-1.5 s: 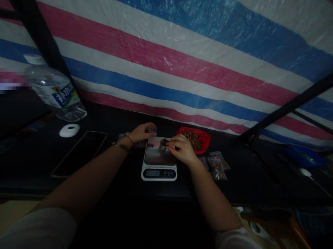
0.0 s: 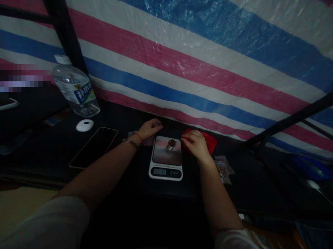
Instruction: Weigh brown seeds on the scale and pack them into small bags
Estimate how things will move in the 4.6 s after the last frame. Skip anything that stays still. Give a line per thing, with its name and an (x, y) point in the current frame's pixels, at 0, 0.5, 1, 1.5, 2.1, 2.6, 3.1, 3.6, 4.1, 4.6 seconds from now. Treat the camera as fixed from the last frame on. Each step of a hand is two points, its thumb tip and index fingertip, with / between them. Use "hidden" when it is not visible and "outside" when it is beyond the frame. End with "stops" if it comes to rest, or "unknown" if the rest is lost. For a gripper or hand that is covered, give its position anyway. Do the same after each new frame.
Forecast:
right hand: (182, 140)/(181, 139) (180, 145)/(179, 145) (154, 211)/(147, 196) (199, 143)/(195, 141) (194, 138)/(193, 138) (192, 145)/(189, 141) (197, 142)/(194, 140) (196, 145)/(193, 142) (195, 148)/(192, 144) (198, 144)/(194, 142)

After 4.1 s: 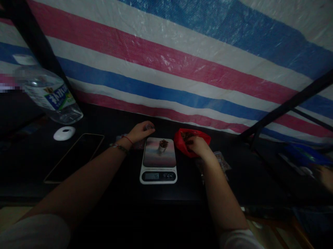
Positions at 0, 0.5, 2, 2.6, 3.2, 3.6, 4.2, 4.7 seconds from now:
small clear zip bag: (149, 127) (149, 127) (149, 127) (148, 128) (148, 128) (145, 125) (147, 136) (148, 136)
left hand: (154, 130)/(154, 128) (154, 130)/(154, 128) (154, 130)/(154, 128) (155, 131)/(154, 128) (155, 132)/(153, 129) (152, 127)/(150, 126) (153, 141)/(151, 135) (154, 143)/(152, 136)
right hand: (190, 146)/(186, 142) (192, 142)/(188, 140) (164, 144)/(164, 144) (186, 137)/(179, 129) (187, 136)/(180, 127) (179, 132)/(173, 128) (164, 144)/(164, 134) (160, 145)/(161, 138)

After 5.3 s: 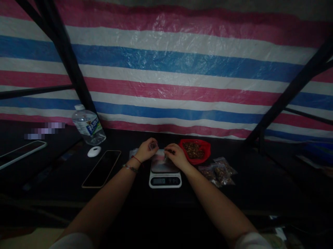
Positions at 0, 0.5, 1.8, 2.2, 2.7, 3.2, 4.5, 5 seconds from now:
small clear zip bag: (153, 145) (152, 147) (161, 153) (162, 154) (162, 154) (163, 153) (154, 143) (154, 143)
left hand: (157, 147)/(157, 144) (155, 150)/(155, 148) (165, 152)/(166, 150) (166, 152)/(167, 151) (166, 152)/(167, 151) (166, 152)/(167, 150) (160, 145)/(158, 144) (160, 147)/(158, 139)
right hand: (165, 152)/(163, 150) (167, 149)/(165, 147) (189, 139)/(188, 136) (191, 142)/(190, 140) (194, 142)/(191, 140) (193, 144)/(191, 143) (192, 150)/(189, 149) (193, 152)/(189, 150)

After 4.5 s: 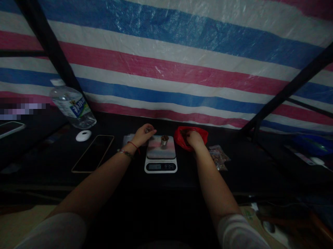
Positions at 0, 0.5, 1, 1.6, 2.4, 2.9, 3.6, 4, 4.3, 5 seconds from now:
small clear cup: (164, 142) (164, 142) (164, 142) (164, 142) (164, 142) (164, 142) (165, 140) (167, 137) (169, 133) (165, 137)
small clear zip bag: (149, 129) (150, 129) (148, 130) (144, 125) (145, 126) (145, 126) (146, 127) (148, 128) (157, 134) (157, 136)
left hand: (156, 131)/(153, 130) (157, 134)/(154, 125) (155, 131)/(151, 130) (152, 128)/(146, 123) (152, 128)/(149, 123) (153, 129)/(149, 124) (153, 129)/(149, 125) (156, 132)/(152, 127) (163, 139)/(160, 133) (163, 141)/(162, 135)
right hand: (188, 137)/(186, 136) (189, 139)/(186, 137) (189, 137)/(187, 137) (169, 134)/(168, 134) (172, 132)/(169, 131) (177, 130)/(173, 129) (165, 144)/(166, 134) (166, 140)/(167, 134) (168, 136)/(170, 129) (164, 140)/(164, 133)

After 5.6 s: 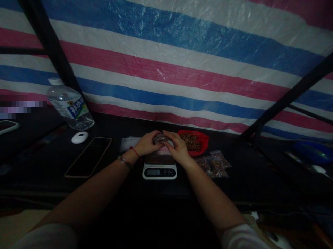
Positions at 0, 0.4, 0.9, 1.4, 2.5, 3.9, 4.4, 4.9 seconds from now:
small clear cup: (163, 139) (164, 137) (164, 137) (164, 137) (164, 144) (166, 151) stops
small clear zip bag: (158, 140) (157, 139) (157, 139) (156, 139) (146, 138) (162, 167) (167, 167) (166, 165)
left hand: (164, 145)/(163, 137) (163, 144)/(162, 135) (164, 146)/(165, 135) (162, 144)/(163, 134) (143, 125)/(152, 124) (168, 164)/(169, 159) (163, 164)/(160, 163) (163, 162)/(161, 162)
right hand: (165, 143)/(162, 133) (167, 141)/(165, 130) (167, 141)/(167, 129) (168, 141)/(166, 129) (164, 148)/(162, 137) (173, 161)/(170, 160) (174, 166)/(173, 167) (176, 164)/(177, 155)

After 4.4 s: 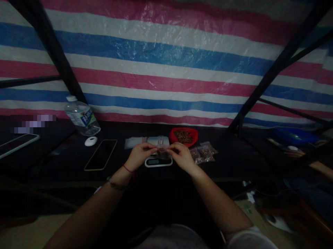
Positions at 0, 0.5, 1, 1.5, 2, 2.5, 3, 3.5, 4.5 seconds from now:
small clear zip bag: (162, 153) (161, 152) (163, 155) (163, 156) (162, 161) (163, 158) (181, 152) (192, 154) (198, 148)
left hand: (158, 150)/(157, 151) (158, 149)/(157, 150) (160, 150)/(159, 151) (161, 152)/(160, 153) (162, 156)/(162, 158) (161, 154)/(161, 156) (156, 147)/(155, 147) (148, 147)/(150, 146) (143, 146)/(143, 135)
right hand: (167, 151)/(166, 152) (169, 150)/(169, 144) (168, 149)/(168, 151) (166, 152)/(166, 153) (164, 156)/(164, 157) (166, 154)/(168, 155) (183, 141)/(182, 144) (183, 163)/(184, 152) (163, 130)/(162, 126)

